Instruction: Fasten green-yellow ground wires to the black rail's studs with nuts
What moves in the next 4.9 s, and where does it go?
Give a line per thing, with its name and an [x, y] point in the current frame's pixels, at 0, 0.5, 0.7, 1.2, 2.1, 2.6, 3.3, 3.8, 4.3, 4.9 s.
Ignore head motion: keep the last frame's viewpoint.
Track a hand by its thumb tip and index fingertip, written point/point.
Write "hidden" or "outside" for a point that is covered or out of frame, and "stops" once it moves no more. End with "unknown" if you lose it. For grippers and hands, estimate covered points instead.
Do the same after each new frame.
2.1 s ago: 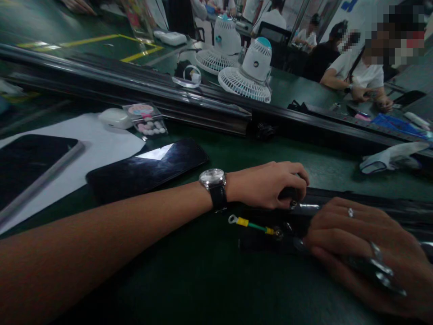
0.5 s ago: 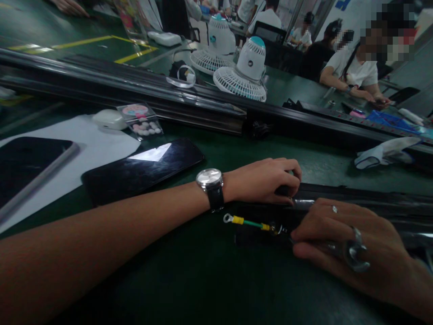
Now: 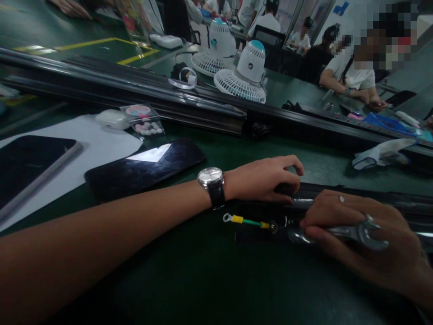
silver open-end wrench: [338, 232] [325, 243] [332, 261] [328, 245] [333, 235] [339, 249] [329, 243] [337, 235] [331, 246] [331, 229]
left hand: [291, 202]/[296, 197] [290, 202]/[290, 200] [289, 202]/[299, 203] [291, 202]/[290, 199] [289, 200]/[290, 197] [289, 200]/[307, 194] [290, 200]/[289, 198] [290, 200]/[294, 198] [290, 201]/[297, 204] [289, 201]/[292, 197]
right hand: [309, 226]/[309, 235] [300, 234]/[301, 244] [307, 253]/[302, 258] [302, 236]/[301, 243] [306, 230]/[306, 235] [310, 243]/[306, 248] [302, 236]/[303, 241] [312, 229]/[309, 235] [310, 243]/[305, 249] [304, 228]/[313, 233]

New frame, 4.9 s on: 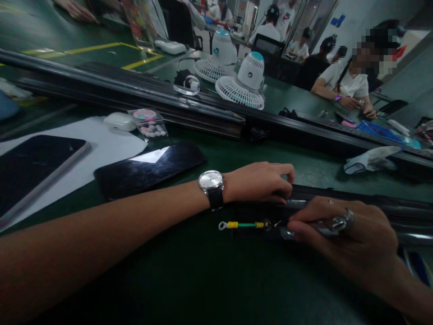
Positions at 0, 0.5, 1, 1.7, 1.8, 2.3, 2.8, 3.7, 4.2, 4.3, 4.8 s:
silver open-end wrench: [317, 225] [305, 227] [317, 224] [321, 238] [335, 228] [306, 217] [316, 238] [319, 237] [304, 221] [302, 221] [328, 228]
right hand: [293, 224]/[301, 229] [283, 227]/[291, 229] [295, 228]/[300, 229] [303, 250]/[296, 246] [309, 241]/[308, 234] [286, 225]/[294, 225] [299, 248]/[295, 246] [299, 248]/[295, 243] [284, 230]/[292, 232] [282, 228]/[291, 230] [309, 239]/[307, 239]

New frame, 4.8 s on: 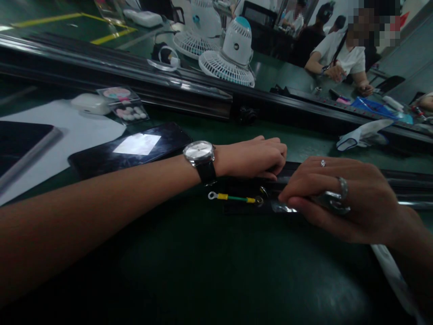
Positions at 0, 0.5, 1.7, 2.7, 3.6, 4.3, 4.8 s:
silver open-end wrench: [310, 197] [294, 190] [286, 193] [285, 188] [286, 181] [284, 183] [297, 204]
right hand: [292, 209]/[290, 209] [272, 193]/[280, 198] [264, 201]/[276, 204] [262, 196]/[278, 201] [276, 183]/[283, 190] [265, 190]/[278, 197] [281, 212]/[281, 214]

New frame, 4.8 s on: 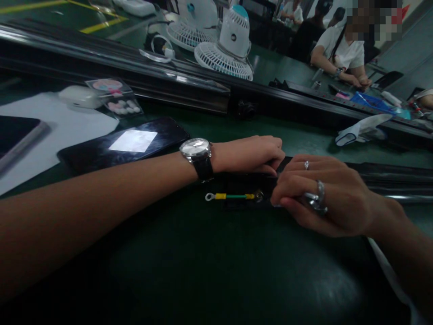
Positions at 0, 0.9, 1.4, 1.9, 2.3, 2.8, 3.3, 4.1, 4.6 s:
silver open-end wrench: [296, 199] [289, 176] [285, 174] [282, 181] [305, 188] [283, 181] [304, 192] [285, 183] [292, 207]
right hand: [280, 207]/[280, 209] [271, 190]/[276, 188] [266, 183]/[275, 187] [263, 192]/[273, 195] [283, 200]/[280, 197] [266, 187]/[272, 191] [283, 202]/[280, 199] [266, 189]/[276, 193] [272, 216]/[276, 208]

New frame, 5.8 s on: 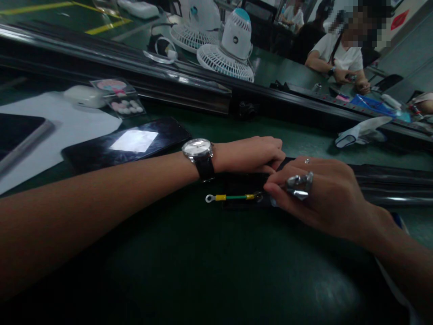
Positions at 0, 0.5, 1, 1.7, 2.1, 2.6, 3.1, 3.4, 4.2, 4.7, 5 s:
silver open-end wrench: [283, 187] [294, 174] [280, 184] [293, 175] [292, 173] [285, 173] [285, 193] [297, 172] [278, 171] [272, 173] [273, 178]
left hand: [277, 172]/[274, 173] [275, 173]/[274, 174] [275, 173]/[271, 173] [277, 173]/[275, 172] [278, 171]/[274, 172] [274, 171]/[270, 173] [276, 172]/[273, 173] [276, 172]/[272, 174] [260, 161]/[265, 162] [258, 155]/[264, 149] [259, 156]/[264, 152]
right hand: [270, 193]/[276, 199] [275, 178]/[287, 188] [267, 188]/[272, 195] [280, 182]/[279, 186] [275, 180]/[278, 184] [266, 180]/[276, 185] [270, 199]/[272, 200] [281, 177]/[282, 183] [265, 178]/[277, 188] [259, 185]/[264, 183] [262, 189]/[265, 189]

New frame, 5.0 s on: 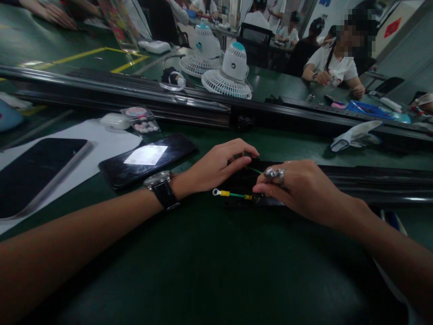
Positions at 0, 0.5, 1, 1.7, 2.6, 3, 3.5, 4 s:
silver open-end wrench: [266, 181] [288, 178] [283, 183] [275, 183] [276, 186] [275, 189] [284, 180] [280, 185]
right hand: [256, 190]/[261, 190] [284, 188]/[277, 190] [273, 194]/[270, 195] [262, 191]/[265, 199] [261, 194]/[262, 199] [263, 197]/[262, 202] [268, 189]/[265, 193] [263, 195]/[263, 197]

